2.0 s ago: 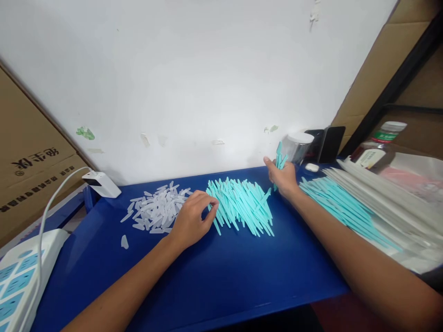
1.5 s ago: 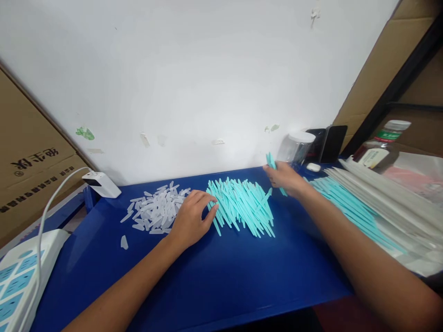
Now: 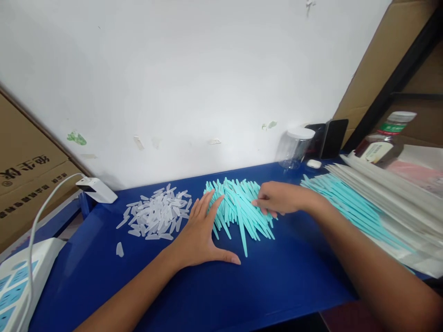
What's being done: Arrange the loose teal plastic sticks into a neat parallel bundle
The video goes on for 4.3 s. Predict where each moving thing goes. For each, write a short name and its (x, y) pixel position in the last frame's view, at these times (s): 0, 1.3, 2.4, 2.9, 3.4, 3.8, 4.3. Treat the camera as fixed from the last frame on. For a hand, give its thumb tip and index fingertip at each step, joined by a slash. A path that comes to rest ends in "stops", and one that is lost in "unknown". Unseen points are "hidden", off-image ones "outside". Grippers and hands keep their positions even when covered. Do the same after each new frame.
large pile of teal plastic sticks: (239, 208) (240, 208) (240, 206) (242, 208) (249, 203) stops
left hand: (237, 262)/(225, 196) (236, 223)/(221, 192) (219, 199)/(217, 209) (223, 187)/(220, 196) (244, 216)/(231, 231) (254, 232)/(231, 243) (246, 234)/(232, 243)
right hand: (252, 205)/(271, 215) (251, 189)/(264, 195) (238, 208)/(251, 211) (242, 207)/(251, 212) (264, 190)/(277, 196) (263, 188)/(284, 200) (287, 221)/(309, 232)

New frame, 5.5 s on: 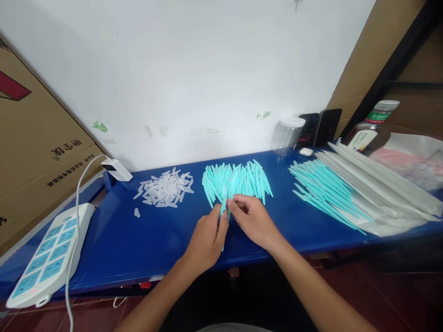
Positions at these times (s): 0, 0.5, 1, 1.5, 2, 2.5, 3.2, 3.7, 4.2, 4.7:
small bunch of teal plastic sticks: (224, 205) (203, 209) (192, 183) (207, 189) (203, 191) (193, 187) (179, 193) (195, 190) (199, 191) (200, 180)
left hand: (228, 212)/(228, 223) (203, 200)/(210, 217) (201, 180)/(198, 190) (211, 188)/(201, 194) (206, 191)/(200, 195) (197, 194)/(196, 202) (193, 193)/(191, 203) (204, 194)/(195, 199) (199, 195)/(193, 197) (202, 185)/(198, 186)
right hand: (224, 200)/(238, 217) (214, 215)/(206, 201) (238, 205)/(235, 213) (240, 207)/(238, 215) (240, 207)/(238, 216) (238, 208)/(237, 216) (237, 208)/(235, 217) (238, 208)/(236, 216) (238, 207)/(236, 215) (239, 207)/(235, 212)

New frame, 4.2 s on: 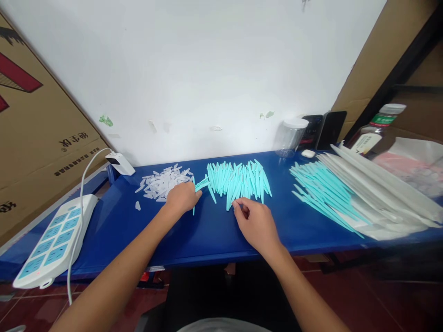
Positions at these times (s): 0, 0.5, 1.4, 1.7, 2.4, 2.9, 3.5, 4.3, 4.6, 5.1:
large pile of teal plastic sticks: (238, 180) (238, 180) (237, 177) (236, 176) (231, 178) (228, 178) (235, 179) (228, 179) stops
small bunch of teal plastic sticks: (199, 187) (200, 177) (198, 171) (196, 161) (200, 175) hidden hidden hidden hidden hidden
left hand: (199, 192)/(193, 193) (201, 182)/(198, 183) (202, 171)/(199, 179) (201, 153)/(202, 163) (206, 174)/(204, 173) (209, 171)/(203, 174) (211, 168)/(207, 160) (245, 201)/(243, 169) (242, 206)/(241, 171) (232, 202)/(230, 162)
right hand: (236, 204)/(233, 212) (237, 204)/(233, 209) (228, 182)/(247, 188) (229, 189)/(239, 191) (238, 191)/(244, 189) (238, 179)/(246, 182) (250, 211)/(253, 221) (226, 159)/(231, 167) (226, 160)/(228, 167) (209, 173)/(211, 174)

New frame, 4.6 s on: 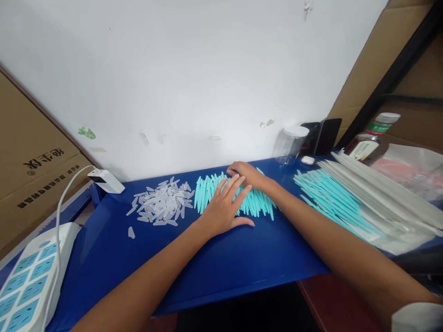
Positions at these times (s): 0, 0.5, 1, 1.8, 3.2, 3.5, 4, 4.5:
large pile of teal plastic sticks: (233, 196) (233, 194) (237, 195) (241, 195) (236, 214) (239, 213) stops
left hand: (254, 227)/(250, 187) (243, 221)/(237, 177) (226, 222)/(219, 173) (226, 204)/(219, 174) (228, 193)/(217, 176) (217, 201)/(214, 180) (221, 190)/(216, 179) (226, 190)/(222, 181)
right hand: (230, 172)/(232, 179) (212, 188)/(213, 187) (198, 188)/(194, 185) (246, 174)/(245, 158) (241, 194)/(236, 176) (245, 185)/(242, 174) (242, 193)/(240, 175) (238, 192)/(237, 179)

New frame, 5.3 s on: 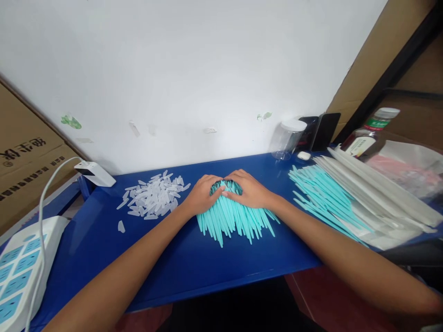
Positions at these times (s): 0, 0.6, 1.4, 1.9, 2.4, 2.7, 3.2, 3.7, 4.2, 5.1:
large pile of teal plastic sticks: (233, 213) (233, 214) (230, 209) (231, 207) (230, 206) (231, 206) (226, 208) (227, 211) (227, 211) (236, 208)
left hand: (224, 187)/(226, 181) (224, 187)/(228, 184) (206, 170)/(223, 179) (194, 166)/(213, 175) (199, 168)/(215, 179) (214, 178)/(220, 181) (220, 170)/(227, 173) (238, 162)/(246, 174) (255, 163)/(257, 177) (210, 213)/(203, 187)
right hand: (224, 195)/(223, 182) (222, 194)/(220, 184) (212, 259)/(201, 195) (207, 254)/(196, 199) (206, 250)/(195, 199) (214, 245)/(204, 200) (239, 258)/(229, 200) (239, 240)/(232, 192) (246, 235)/(240, 190) (268, 201)/(268, 204)

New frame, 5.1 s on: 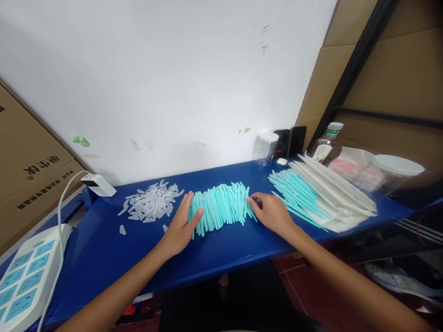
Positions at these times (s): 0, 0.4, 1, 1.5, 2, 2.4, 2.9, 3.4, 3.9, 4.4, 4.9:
bunch of capped teal sticks: hidden hidden hidden (288, 185) (285, 184) (283, 182) (281, 155) (218, 157) (186, 219) (220, 218) (218, 224)
left hand: (200, 211)/(194, 191) (170, 214)/(172, 208) (169, 232)/(178, 225) (176, 209)/(181, 201) (161, 200)/(165, 196) (160, 200)/(161, 197) (163, 196)/(166, 192) (220, 195)/(224, 172) (203, 222)/(213, 226) (240, 224)/(235, 231) (236, 225)/(239, 225)
right hand: (248, 199)/(249, 203) (249, 197)/(249, 197) (258, 191)/(257, 193) (276, 188)/(291, 178) (275, 185)/(287, 182) (275, 180)/(285, 178) (273, 156)/(284, 154) (212, 154)/(220, 163) (194, 228)/(188, 213) (226, 224)/(230, 203) (223, 237)/(224, 202)

